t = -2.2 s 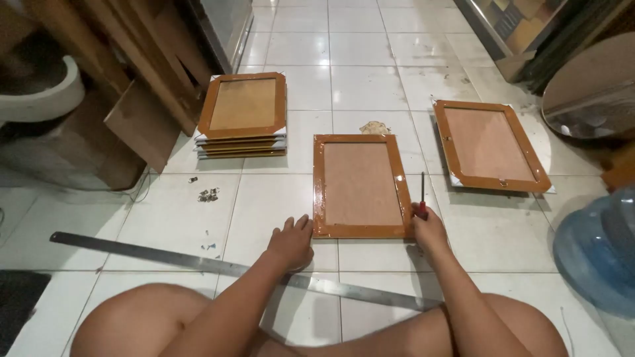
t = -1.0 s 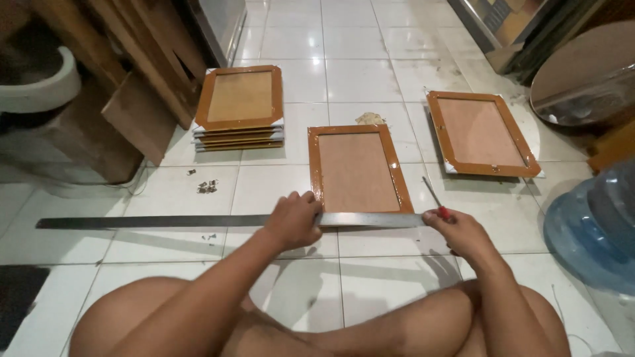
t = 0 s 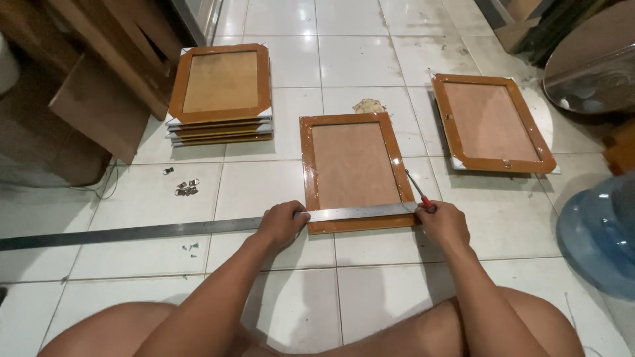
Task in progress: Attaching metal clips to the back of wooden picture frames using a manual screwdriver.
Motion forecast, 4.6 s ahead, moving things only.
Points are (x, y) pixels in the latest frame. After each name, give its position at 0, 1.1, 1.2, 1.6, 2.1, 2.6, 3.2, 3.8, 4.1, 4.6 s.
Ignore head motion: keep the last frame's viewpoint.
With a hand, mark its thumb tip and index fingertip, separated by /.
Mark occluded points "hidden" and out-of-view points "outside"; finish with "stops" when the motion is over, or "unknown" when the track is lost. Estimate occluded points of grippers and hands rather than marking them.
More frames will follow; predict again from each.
screwdriver with clear and red handle: (428, 203) (426, 208) (425, 208) (421, 211) (420, 210) (424, 208) (434, 192) (506, 205) (498, 201) (486, 205)
right hand: (419, 213)/(421, 210) (416, 215)/(418, 212) (415, 216)/(417, 215) (417, 221)/(415, 217) (416, 221)/(414, 216) (414, 217)/(418, 212) (429, 201)/(453, 190) (483, 186)/(500, 190) (490, 186)/(480, 192) (451, 187)/(460, 191)

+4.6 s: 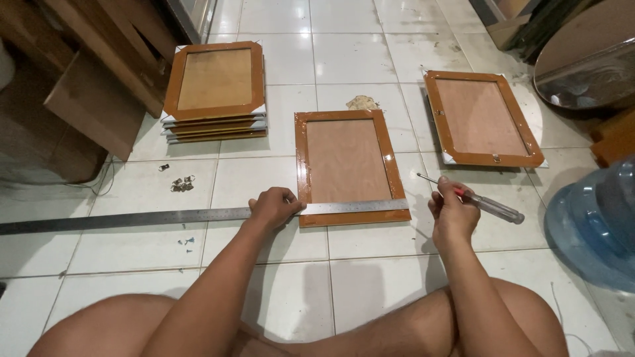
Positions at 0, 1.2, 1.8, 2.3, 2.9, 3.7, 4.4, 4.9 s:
screwdriver with clear and red handle: (473, 198) (391, 209) (440, 202) (462, 204) (395, 208) (388, 212) stops
right hand: (440, 181)/(448, 186) (362, 208)/(368, 205) (410, 194)/(414, 197) (430, 192)/(436, 191) (369, 210)/(374, 208) (366, 215)/(371, 216) stops

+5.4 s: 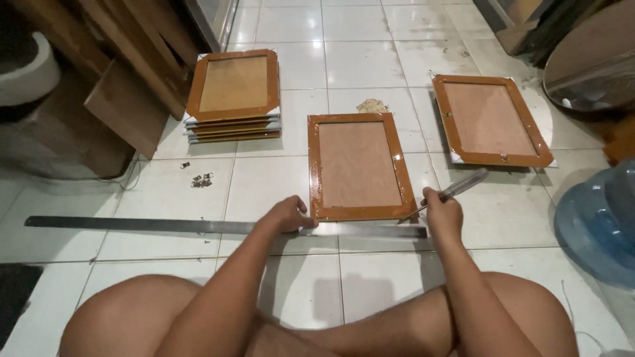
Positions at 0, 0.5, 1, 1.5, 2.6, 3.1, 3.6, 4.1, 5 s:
long steel ruler: (223, 227) (228, 237) (221, 235) (221, 235) (221, 235) (189, 259) (199, 265) stops
screwdriver with clear and red handle: (443, 195) (432, 208) (437, 219) (403, 223) (223, 230) (209, 248) (205, 238) (210, 200) (225, 166)
left hand: (315, 228)/(306, 215) (328, 242)/(310, 226) (342, 267)/(312, 237) (323, 288)/(309, 251) (175, 261)/(179, 257) (165, 256)/(166, 259) (159, 239)/(165, 239) (175, 196)/(181, 188) (191, 212)/(198, 207)
right hand: (424, 192)/(422, 202) (416, 209)/(418, 217) (420, 214)/(413, 216) (383, 228)/(397, 201) (218, 249)/(223, 239) (200, 265)/(212, 258) (203, 249)/(208, 246) (187, 191)/(190, 195) (206, 170)/(217, 170)

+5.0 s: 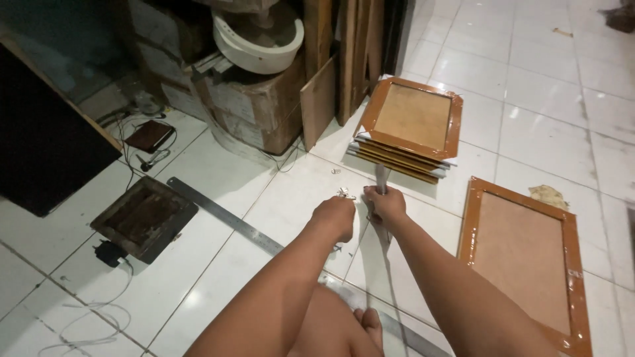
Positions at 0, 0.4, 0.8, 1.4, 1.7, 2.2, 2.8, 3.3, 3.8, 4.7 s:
screwdriver with clear and red handle: (382, 196) (435, 287) outside (607, 350) (599, 352) outside outside (577, 350) stops
small metal hanger clip with screw: hidden hidden hidden hidden hidden hidden (541, 338) (537, 330) (538, 333) (528, 331)
left hand: (339, 228)/(347, 226) (364, 250)/(368, 254) outside (460, 291)/(443, 267) (463, 308)/(444, 280) (475, 308)/(473, 288) (531, 337)/(519, 317) (525, 324)/(521, 316) (532, 332)/(526, 323) (520, 317)/(511, 316)
right hand: (365, 193)/(369, 195) (415, 282)/(417, 278) outside (585, 339)/(582, 336) (580, 344)/(575, 341) (580, 346)/(575, 351) (555, 347)/(552, 346) (536, 336)/(540, 340) (543, 340)/(543, 339) (544, 341)/(538, 333)

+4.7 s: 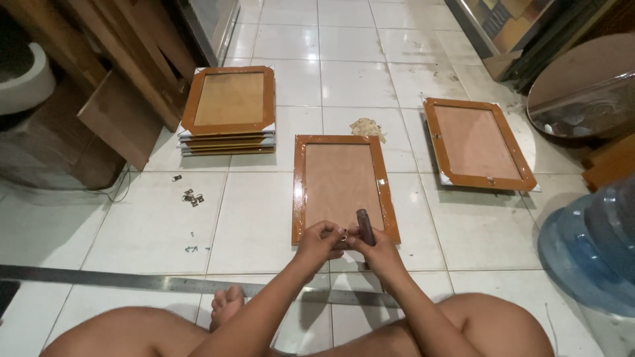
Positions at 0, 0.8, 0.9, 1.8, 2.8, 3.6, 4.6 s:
screwdriver with clear and red handle: (367, 234) (381, 207) (380, 208) (371, 208) (364, 208) (365, 205) (370, 206)
right hand: (342, 238)/(344, 235) (375, 207)/(396, 190) (372, 209)/(397, 188) (366, 212)/(393, 177) (361, 215)/(376, 181) (362, 209)/(381, 178) (375, 207)/(388, 179)

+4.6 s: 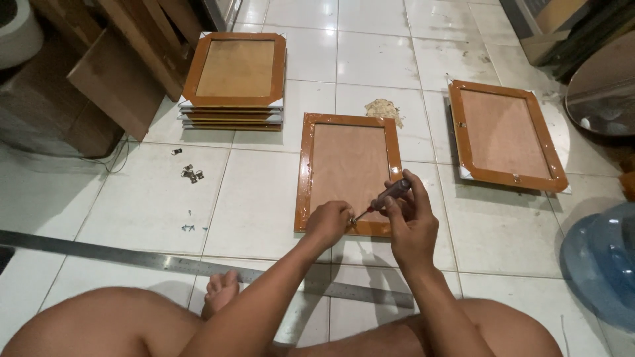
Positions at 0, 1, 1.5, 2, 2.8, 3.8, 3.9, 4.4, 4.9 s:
screwdriver with clear and red handle: (381, 200) (377, 202) (378, 202) (377, 208) (371, 210) (369, 215) stops
left hand: (348, 211)/(352, 210) (347, 212)/(350, 217) (350, 218)/(349, 220) (350, 261)/(355, 233) (351, 263)/(357, 232) (360, 268)/(355, 231) (362, 269)/(355, 231) (362, 271)/(355, 232) (364, 276)/(356, 238)
right hand: (387, 201)/(404, 171) (380, 205)/(396, 174) (381, 202)/(396, 173) (382, 203)/(395, 179) (386, 209)/(385, 204) (371, 209)/(364, 202) (369, 196)/(379, 225) (364, 195)/(380, 214) (371, 212)/(363, 203)

